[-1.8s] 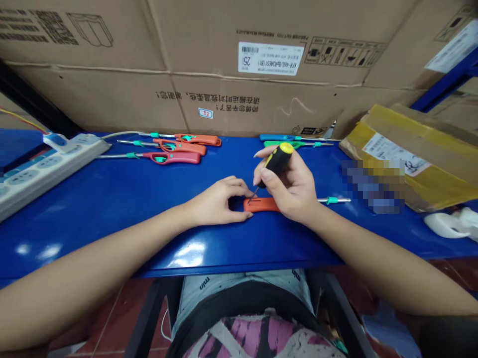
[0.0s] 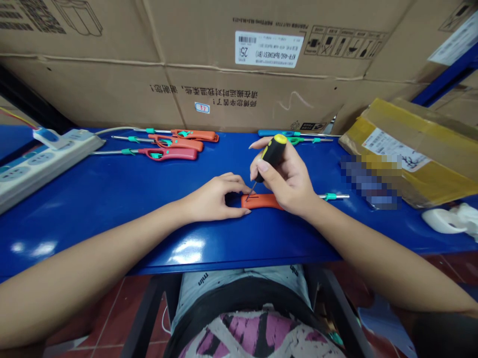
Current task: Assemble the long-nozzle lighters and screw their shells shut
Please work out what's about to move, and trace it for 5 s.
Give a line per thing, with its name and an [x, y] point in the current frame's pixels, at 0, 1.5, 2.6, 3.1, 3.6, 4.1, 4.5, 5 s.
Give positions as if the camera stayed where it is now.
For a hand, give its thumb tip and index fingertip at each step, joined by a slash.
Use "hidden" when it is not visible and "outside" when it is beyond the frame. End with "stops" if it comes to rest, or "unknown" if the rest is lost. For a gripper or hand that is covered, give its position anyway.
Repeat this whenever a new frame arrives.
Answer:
black and yellow screwdriver: [270, 158] [268, 166] [279, 168] [273, 167] [270, 167] [273, 170] [272, 173] [268, 168]
right hand: [259, 163]/[254, 150] [250, 181]/[252, 139] [262, 179]/[249, 149] [270, 165]/[246, 143] [271, 173]/[247, 147] [266, 174]/[248, 156] [257, 186]/[241, 159] [261, 175]/[243, 148]

